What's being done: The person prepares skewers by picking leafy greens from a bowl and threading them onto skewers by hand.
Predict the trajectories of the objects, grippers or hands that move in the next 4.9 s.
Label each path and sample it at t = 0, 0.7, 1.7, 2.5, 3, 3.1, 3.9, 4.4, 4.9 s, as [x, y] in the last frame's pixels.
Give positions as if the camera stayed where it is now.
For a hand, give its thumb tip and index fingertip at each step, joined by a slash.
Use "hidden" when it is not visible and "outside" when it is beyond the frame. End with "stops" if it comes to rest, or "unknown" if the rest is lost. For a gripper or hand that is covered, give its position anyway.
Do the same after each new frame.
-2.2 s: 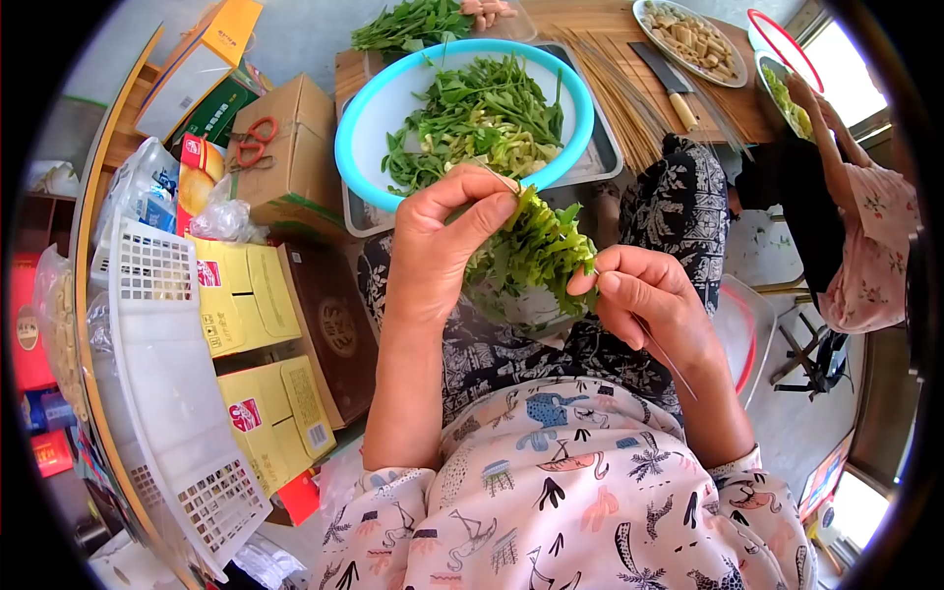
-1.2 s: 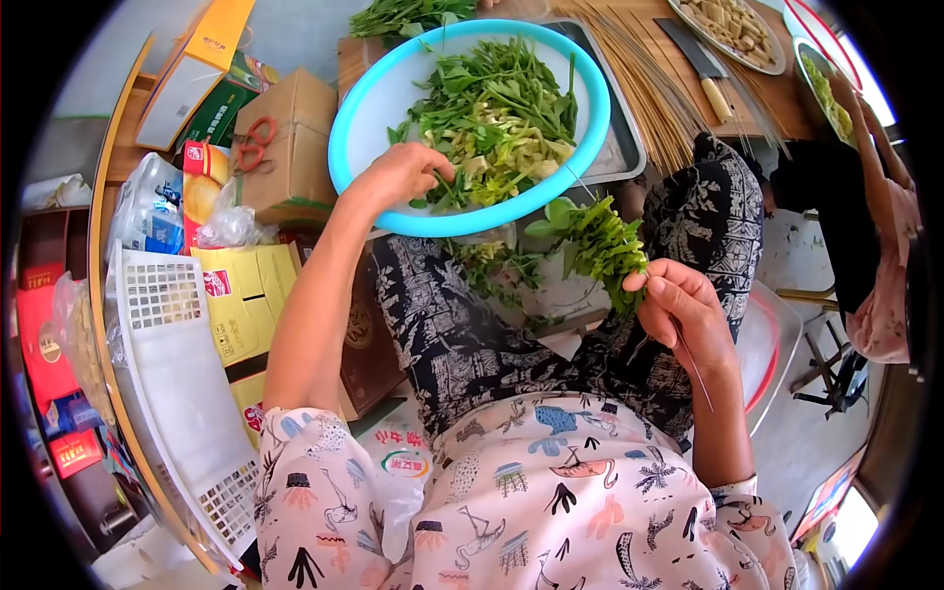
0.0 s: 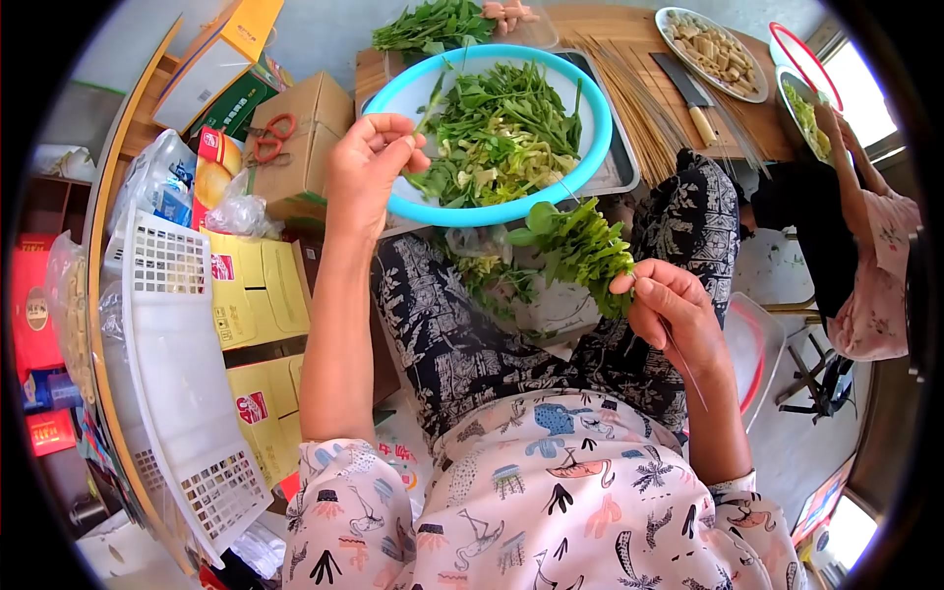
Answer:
metal skewer threaded with leafy greens: [586, 249] [560, 255] hidden [546, 268] stops
pale-stemmed green sprig: [417, 133] [470, 174] [481, 177] [480, 180] [483, 183] [483, 183] [486, 191] stops
left hand: [412, 139]/[414, 126] [462, 172]/[458, 164] [468, 181]/[481, 171] [468, 186]/[476, 173] [470, 185]/[479, 173] [472, 187]/[480, 172] [469, 200]/[479, 185] stops
right hand: [642, 277]/[618, 288] [623, 284]/[594, 298] unknown

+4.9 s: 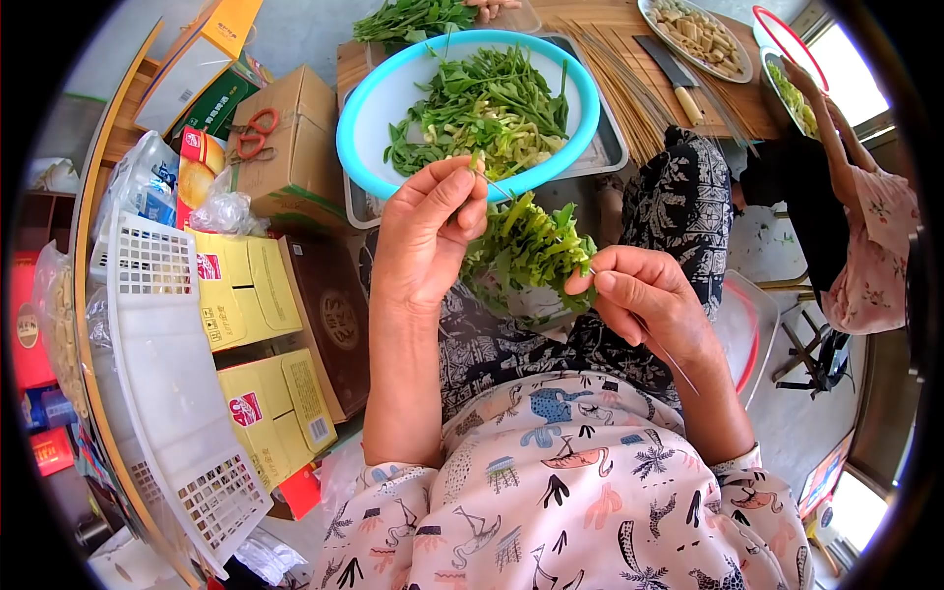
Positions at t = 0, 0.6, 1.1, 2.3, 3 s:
metal skewer threaded with leafy greens: [541, 246] [549, 246] [566, 246] [630, 206] [625, 209]
pale-stemmed green sprig: [478, 167] [511, 200] [524, 207] hidden hidden
left hand: [459, 174]/[470, 161] [492, 194]/[499, 184] [522, 230]/[524, 197] [507, 154]/[506, 151] [478, 138]/[472, 136]
right hand: [601, 272]/[575, 289] [598, 271]/[572, 288] [622, 273]/[596, 290] [668, 240]/[649, 246] [660, 240]/[641, 246]

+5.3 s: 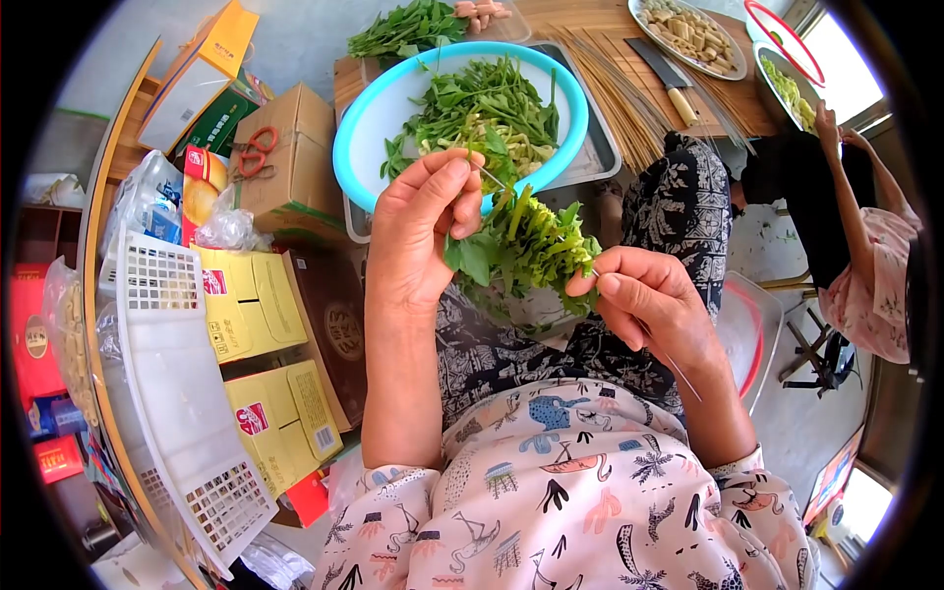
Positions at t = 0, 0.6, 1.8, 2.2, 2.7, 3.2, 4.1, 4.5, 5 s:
metal skewer threaded with leafy greens: hidden [545, 249] [541, 253] [537, 258] [534, 251] [573, 242] [601, 219] [596, 222] [592, 229]
leafy green sprig: [469, 236] [461, 243] [454, 247] [446, 253] [465, 257] hidden hidden hidden hidden
leafy green sprig: hidden hidden hidden hidden hidden hidden hidden [469, 140] [417, 128]
left hand: [457, 164]/[474, 157] [457, 171]/[473, 167] [454, 180]/[462, 172] [450, 188]/[459, 181] [483, 200]/[486, 188] [412, 150]/[419, 146] [475, 135]/[479, 130] [470, 132]/[472, 130] [401, 85]/[402, 84]

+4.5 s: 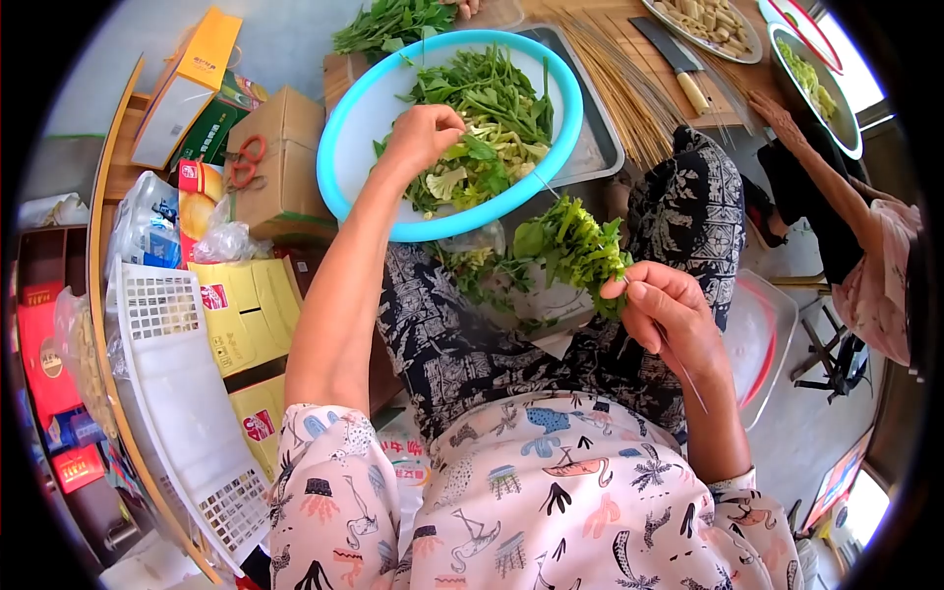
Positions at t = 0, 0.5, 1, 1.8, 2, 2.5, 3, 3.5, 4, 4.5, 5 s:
metal skewer threaded with leafy greens: [583, 248] [576, 259] [554, 269] [486, 291] [487, 290] [490, 290] [490, 294] [489, 298] [529, 282] [564, 268] [593, 257]
leafy green sprig: [456, 142] [388, 142] [386, 134] [409, 291] [407, 293] [409, 295] [400, 299] [398, 301] [423, 293] hidden hidden
left hand: [456, 134]/[459, 131] [366, 98]/[369, 96] [339, 143]/[344, 129] [400, 209]/[413, 196] [394, 209]/[410, 195] [399, 209]/[414, 198] [395, 218]/[412, 210] [401, 223]/[415, 215] [436, 235]/[444, 222] [403, 141]/[413, 132] [464, 137]/[467, 131]
right hand: [635, 280]/[608, 291] [631, 294]/[604, 304] [617, 305]/[589, 316] [557, 317]/[529, 334] unknown

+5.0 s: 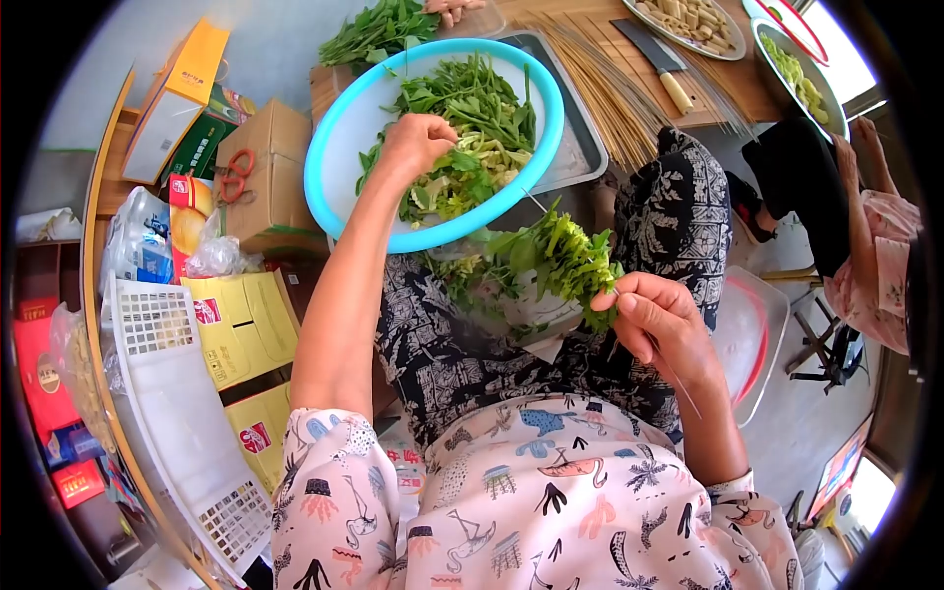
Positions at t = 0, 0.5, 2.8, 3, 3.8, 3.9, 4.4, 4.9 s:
metal skewer threaded with leafy greens: [575, 261] [551, 272] hidden [485, 306] [480, 313] stops
green sprig with a broad leaf: [453, 146] [349, 137] [387, 280] [394, 280] [380, 298] [376, 301] [371, 309] [419, 304]
left hand: [448, 146]/[451, 141] [320, 117]/[321, 109] [382, 231]/[398, 218] [384, 230]/[398, 217] [380, 245]/[391, 233] [378, 249]/[389, 235] [383, 260]/[393, 248] [413, 265]/[419, 238]
right hand: [625, 292]/[599, 304] [611, 302]/[583, 314] unknown

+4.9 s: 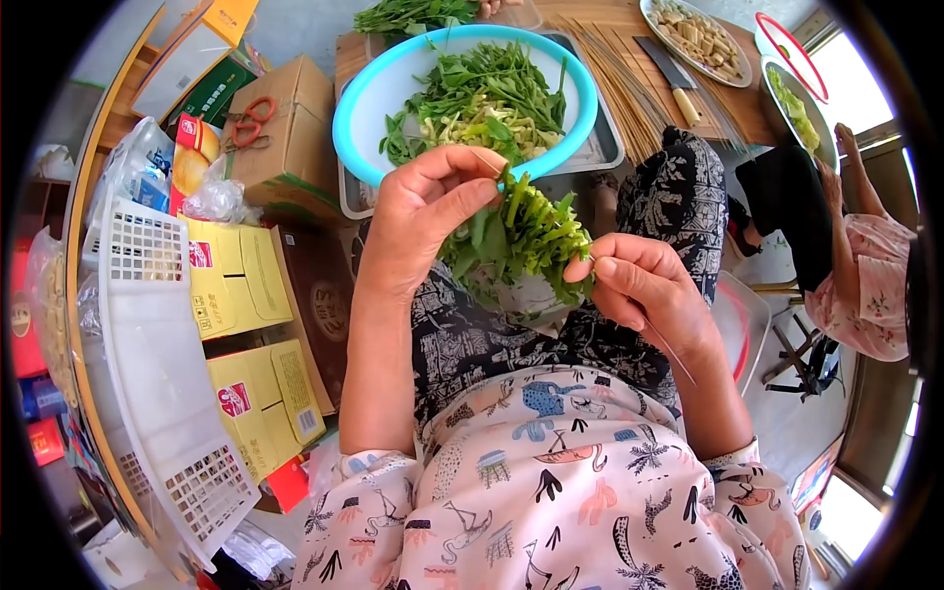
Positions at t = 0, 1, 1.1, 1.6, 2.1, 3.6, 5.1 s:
metal skewer threaded with leafy greens: [541, 236] [599, 205] [601, 204] [602, 206] [613, 203] [618, 209] [556, 219]
long-stemmed green sprig: hidden hidden hidden hidden [437, 118] [481, 107] [475, 161]
left hand: [486, 180]/[491, 160] [411, 165]/[417, 161] [406, 167]/[412, 165] [402, 179]/[408, 173] [433, 101]/[437, 95] [487, 99]/[489, 95] [470, 129]/[478, 118]
right hand: [604, 258]/[576, 278] [647, 235]/[626, 243] [647, 237]/[629, 244] [649, 236]/[628, 245] [659, 234]/[637, 243] [665, 239]/[643, 245] [616, 253]/[585, 268]

